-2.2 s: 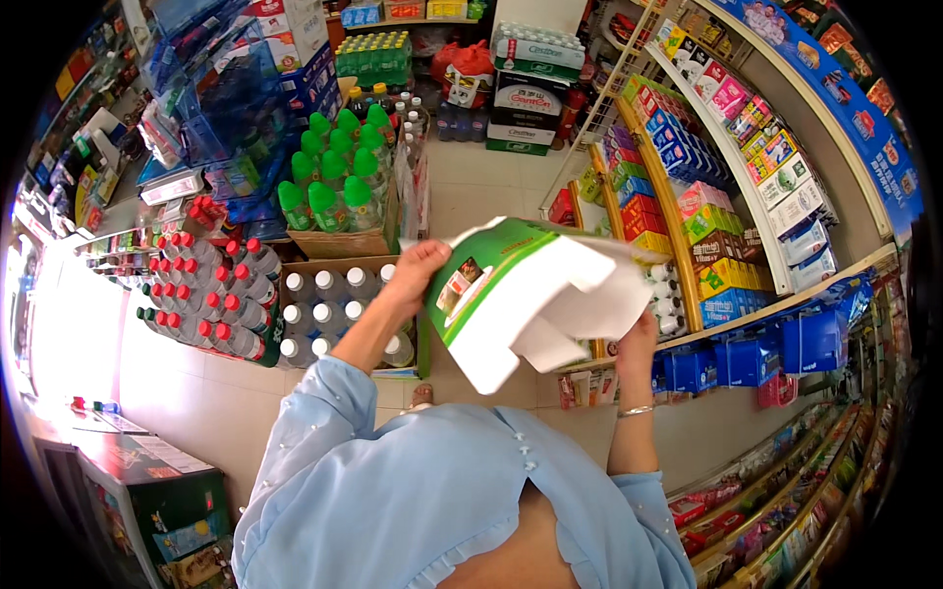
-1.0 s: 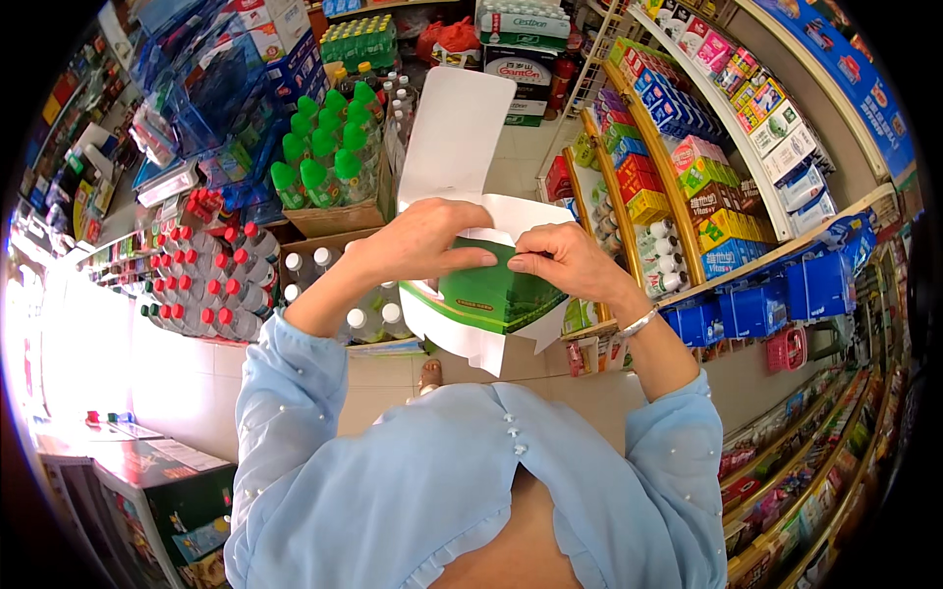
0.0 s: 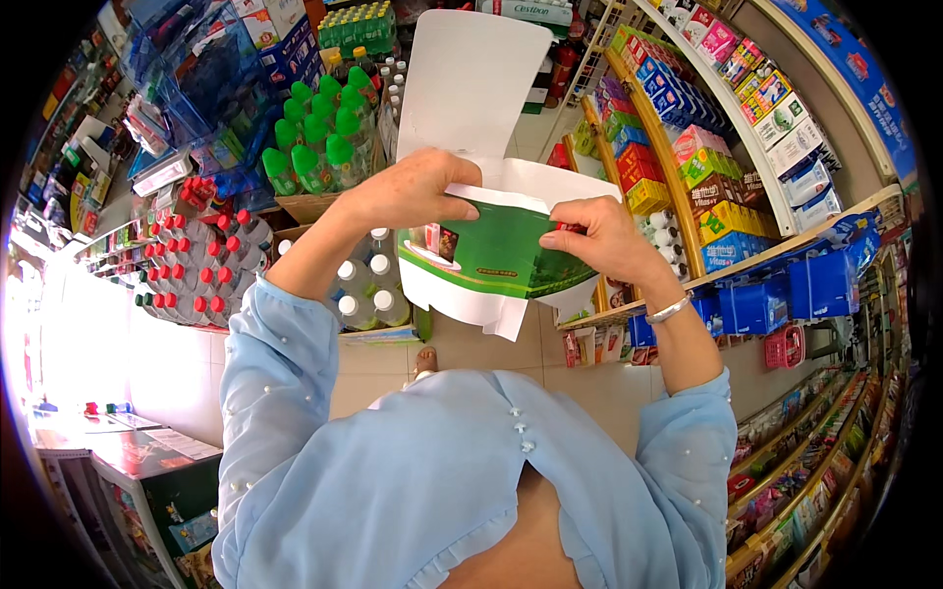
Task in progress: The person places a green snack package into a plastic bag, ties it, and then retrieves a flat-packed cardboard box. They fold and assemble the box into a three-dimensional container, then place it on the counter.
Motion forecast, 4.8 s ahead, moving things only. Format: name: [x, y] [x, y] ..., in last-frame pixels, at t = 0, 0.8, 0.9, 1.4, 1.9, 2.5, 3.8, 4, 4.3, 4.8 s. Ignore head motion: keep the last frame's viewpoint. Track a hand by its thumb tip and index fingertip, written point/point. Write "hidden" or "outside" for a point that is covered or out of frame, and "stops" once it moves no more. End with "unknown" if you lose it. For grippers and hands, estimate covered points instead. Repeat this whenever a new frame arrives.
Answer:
green and white cardboard box: [494, 247] [475, 237] [476, 238] [466, 195] [462, 177] [465, 210] [504, 148] [483, 186] [476, 210] [494, 210]
left hand: [468, 213]/[470, 198] [449, 219]/[450, 209] [445, 222]/[447, 212] [423, 243]/[441, 204] [409, 239]/[419, 229] [426, 239]/[435, 199] [397, 233]/[400, 195] [412, 194]/[408, 129] [419, 216]/[409, 187] [431, 228]/[428, 211]
right hand: [550, 242]/[561, 236] [534, 247]/[536, 232] [527, 244]/[534, 235] [536, 264]/[531, 244] [533, 281]/[523, 257] [531, 271]/[523, 230] [593, 183]/[572, 158] [572, 198]/[551, 171] [568, 215]/[534, 196] [532, 219]/[527, 197]

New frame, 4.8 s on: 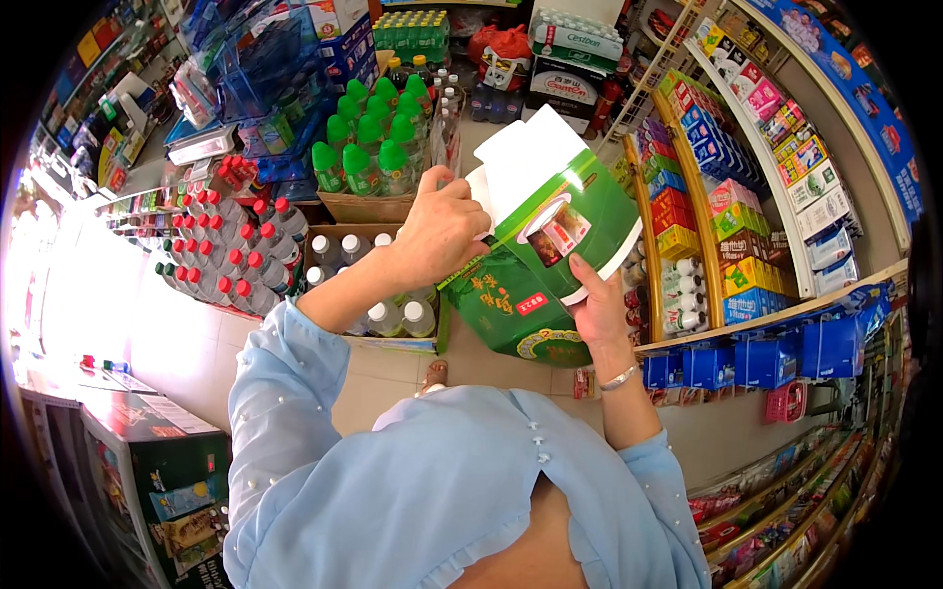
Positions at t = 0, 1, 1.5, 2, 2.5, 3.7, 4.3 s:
green and white cardboard box: [542, 243] [551, 233] [549, 240] [549, 248] [538, 256] [463, 311] [448, 301]
left hand: [479, 251]/[480, 235] [476, 262]/[473, 253] [483, 275]/[476, 265] [486, 279]/[480, 273] [480, 298]/[480, 287] [507, 248]/[499, 241] [496, 232]/[491, 223]
right hand: [576, 256]/[573, 234] [574, 265]/[575, 241] [578, 261]/[573, 246] [581, 259]/[578, 242] [572, 261]/[564, 249] [549, 317]/[556, 312] [498, 346]/[493, 307]

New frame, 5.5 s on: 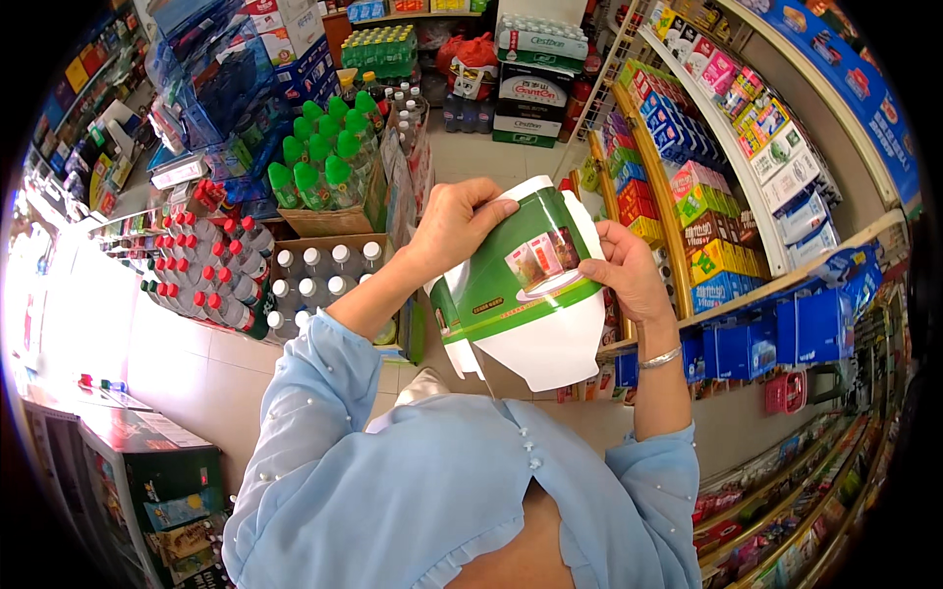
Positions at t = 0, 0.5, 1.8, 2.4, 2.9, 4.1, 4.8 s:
green and white cardboard box: [523, 283] [524, 188] [485, 68] [469, 75] [445, 70] [376, 119] [418, 157]
green and white cardboard panel: hidden hidden hidden hidden hidden outside [339, 35]
left hand: [510, 203]/[499, 210] [493, 153]/[489, 155] [466, 67]/[466, 70] [449, 32]/[452, 33] [431, 27]/[429, 28] outside [371, 87]/[371, 90]
right hand: [579, 258]/[583, 236] [555, 145]/[560, 137] [500, 7]/outside outside [431, 14]/[427, 10] outside [333, 16]/[328, 22]

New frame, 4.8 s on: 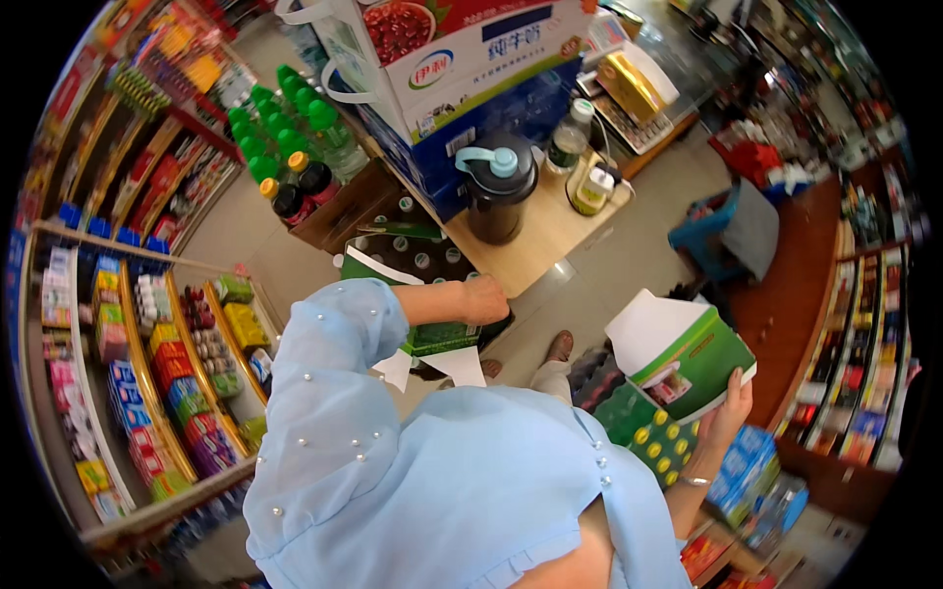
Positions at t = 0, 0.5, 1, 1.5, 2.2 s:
green and white cardboard box: [424, 331] [419, 361] [395, 317] outside [326, 46]
green and white cardboard panel: [681, 353] [694, 264] [702, 195] [690, 127] [736, 108]
left hand: [490, 316]/[486, 314] [448, 327]/[443, 327] [347, 209]/[335, 209] unknown
right hand: [740, 369]/[735, 353] [738, 254]/[730, 247] [745, 191]/[736, 183] [729, 121]/[720, 115] [766, 105]/[757, 102]

